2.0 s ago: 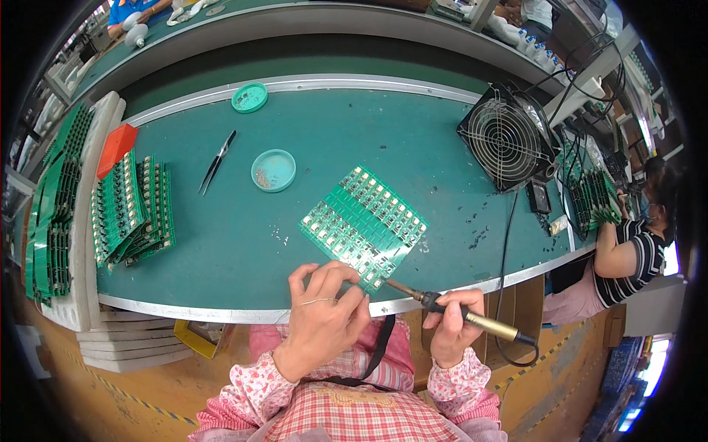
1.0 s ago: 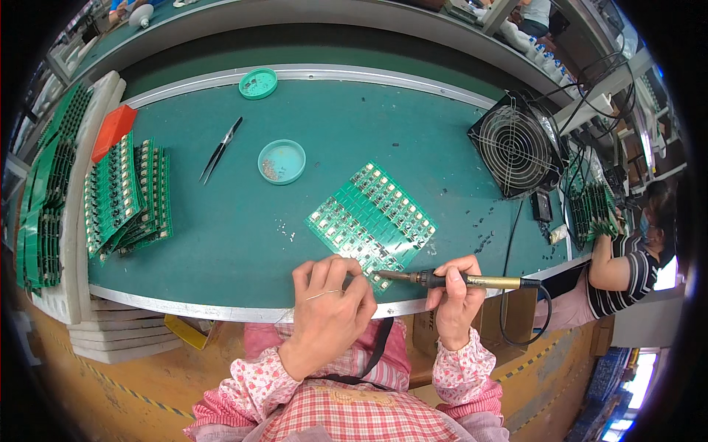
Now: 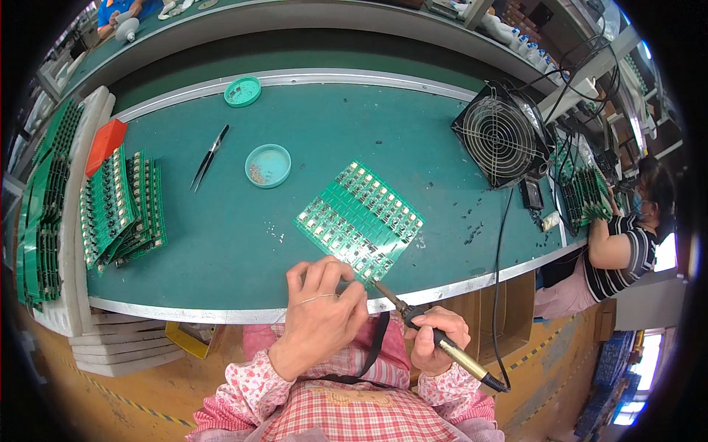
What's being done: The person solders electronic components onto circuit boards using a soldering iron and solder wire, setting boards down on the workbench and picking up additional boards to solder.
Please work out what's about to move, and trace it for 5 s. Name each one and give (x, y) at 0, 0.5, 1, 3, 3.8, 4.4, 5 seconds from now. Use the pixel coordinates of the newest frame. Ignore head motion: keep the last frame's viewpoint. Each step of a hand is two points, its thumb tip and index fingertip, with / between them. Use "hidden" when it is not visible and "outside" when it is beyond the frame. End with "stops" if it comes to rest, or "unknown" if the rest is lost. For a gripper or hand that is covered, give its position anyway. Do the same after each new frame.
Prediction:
soldering iron: (434, 335) (416, 342) (407, 353) (450, 316) (431, 329) (458, 293) (453, 280)
left hand: (358, 299)/(352, 298) (359, 298)/(353, 296) (350, 304)/(345, 302) (355, 301)/(346, 311) (356, 298)/(348, 306) stops
right hand: (414, 326)/(421, 318) (393, 331)/(401, 322) (382, 349)/(390, 339) (433, 306)/(431, 305) (406, 317)/(409, 314) (450, 284)/(444, 284) (445, 270)/(439, 272)

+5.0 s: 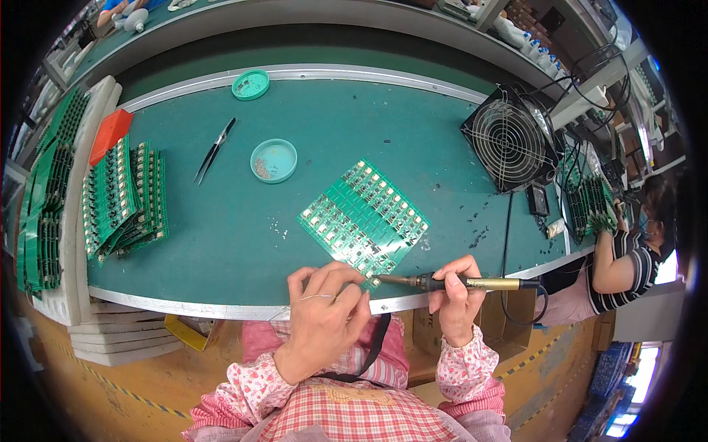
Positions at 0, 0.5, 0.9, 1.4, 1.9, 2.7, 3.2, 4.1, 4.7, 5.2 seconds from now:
soldering iron: (456, 284) (459, 290) (462, 265) (455, 332) (440, 346) (406, 362) (452, 330) (471, 311) (450, 229) (457, 222)
solder wire: (321, 295) (320, 296) (320, 296) (333, 303) (334, 302) (332, 299) (333, 299) (331, 299) (330, 304) (327, 305)
left hand: (362, 297)/(352, 305) (361, 298)/(350, 310) (359, 299)/(349, 310) (370, 309)/(361, 315) (370, 308)/(361, 313) (368, 307)/(359, 313) (371, 305)/(363, 311) (370, 305)/(361, 310) (368, 313)/(358, 318) (364, 315)/(353, 319)
right hand: (449, 274)/(442, 276) (451, 280)/(445, 282) (454, 256)/(447, 265) (445, 324)/(444, 317) (429, 342)/(431, 330) (394, 349)/(396, 345) (445, 321)/(440, 317) (459, 301)/(458, 293) (417, 238)/(444, 200) (418, 241)/(446, 193)

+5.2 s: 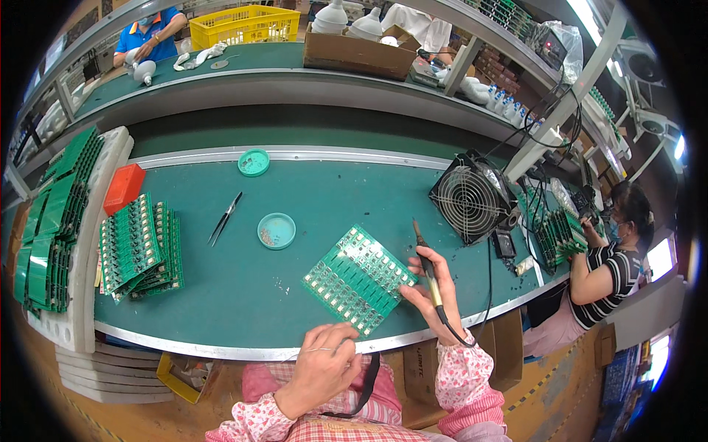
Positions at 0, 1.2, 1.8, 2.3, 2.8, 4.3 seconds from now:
soldering iron: (429, 273) (427, 308) (447, 305) (443, 308) stops
solder wire: (324, 349) (289, 260) (323, 235) (345, 220) stops
green circuit board panel: (360, 280) (363, 269) (376, 285) (380, 279) stops
left hand: (357, 356)/(348, 359) (314, 276)/(316, 260) (335, 246)/(343, 237) (358, 238)/(367, 237) stops
right hand: (398, 291)/(418, 251) (388, 322)/(422, 297) (423, 308)/(448, 286) (418, 312)/(443, 291) (414, 315)/(440, 291) (413, 316)/(440, 292)

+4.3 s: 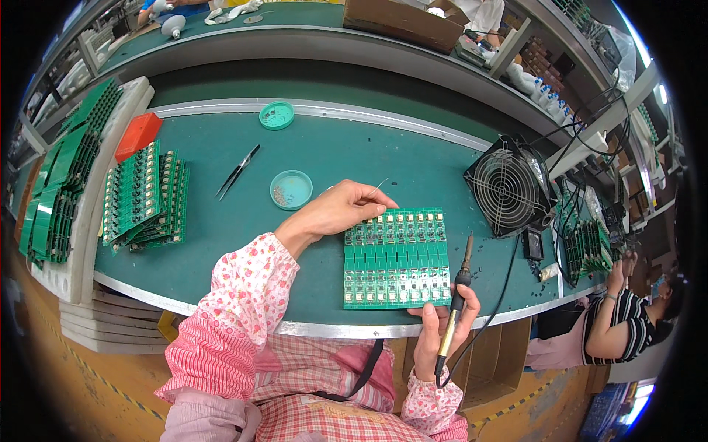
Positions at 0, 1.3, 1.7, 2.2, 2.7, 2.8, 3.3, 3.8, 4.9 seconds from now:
soldering iron: (456, 306) (401, 361) (397, 363) (400, 362) (408, 363) (419, 361) (428, 328) (446, 319) (465, 315)
solder wire: (374, 189) (321, 327) (323, 326) (324, 324) (321, 325) (322, 324) (291, 328) (293, 325) (318, 247)
green circuit board panel: (396, 259) (386, 271) (386, 270) (386, 270) (383, 270) (385, 270) (383, 271) (389, 263) (388, 286)
left hand: (384, 210)/(393, 209) (329, 327)/(319, 333) (329, 326)/(322, 330) (331, 326)/(321, 332) (329, 326)/(319, 334) (331, 325)/(321, 330) (327, 320)/(327, 312) (327, 319)/(326, 313) (340, 247)/(346, 247)
right hand: (426, 306)/(460, 284) (387, 356)/(394, 350) (384, 355)/(385, 351) (389, 359)/(387, 355) (393, 361)/(394, 354) (401, 358)/(403, 351) (410, 327)/(428, 310) (415, 314)/(450, 293) (442, 314)/(464, 290)

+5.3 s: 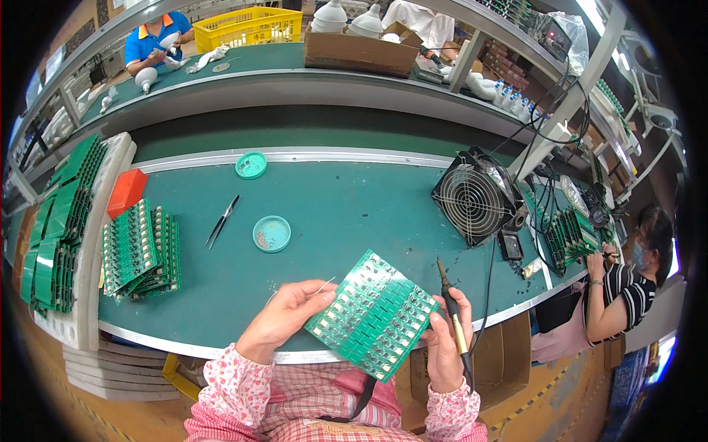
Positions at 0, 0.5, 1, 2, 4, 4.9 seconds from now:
soldering iron: (454, 315) (449, 305) (446, 307) hidden (410, 313) (434, 307)
solder wire: (315, 292) (308, 286) (307, 285) (277, 196) hidden hidden
green circuit board panel: (373, 315) (372, 296) (368, 284) (361, 179) (347, 171) (347, 171)
green circuit board panel: (129, 246) (129, 246) (129, 246) (129, 246) (241, 279) (378, 318)
left hand: (332, 293)/(346, 291) (330, 289)/(342, 282) (329, 287)/(338, 276) (329, 177)/(332, 176) (208, 275)/(195, 262) unknown

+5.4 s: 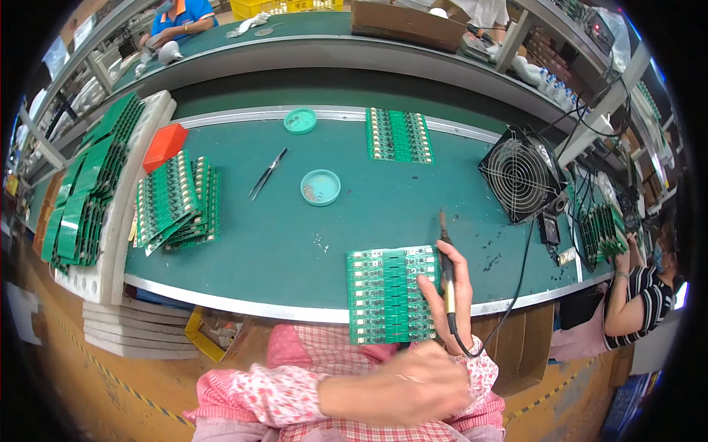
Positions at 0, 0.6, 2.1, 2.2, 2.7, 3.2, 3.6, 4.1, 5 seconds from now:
soldering iron: (447, 271) (429, 314) (453, 287) (451, 309) (422, 325) (412, 324) (404, 325) (401, 328) (576, 265)
solder wire: (404, 378) (348, 332) (314, 300) (316, 297) (318, 299) (325, 299) (325, 299) (325, 299) (313, 291)
green circuit board panel: (393, 295) (388, 290) (403, 271) (406, 270) (406, 268) (405, 265) (405, 265) (405, 265) (409, 274)
left hand: (454, 405)/(452, 404) (381, 333)/(370, 333) (353, 298)/(346, 299) (354, 296)/(346, 296) (356, 297)/(347, 300) (358, 297)/(349, 299) (360, 296)/(351, 297) (358, 297)/(351, 298) (352, 297)/(343, 303)
right hand: (423, 277)/(443, 245) (400, 332)/(411, 321) (422, 301)/(440, 268) (426, 307)/(435, 283) (399, 319)/(409, 306) (391, 313)/(404, 305) (386, 314)/(397, 306) (385, 316)/(393, 307) (574, 260)/(575, 255)

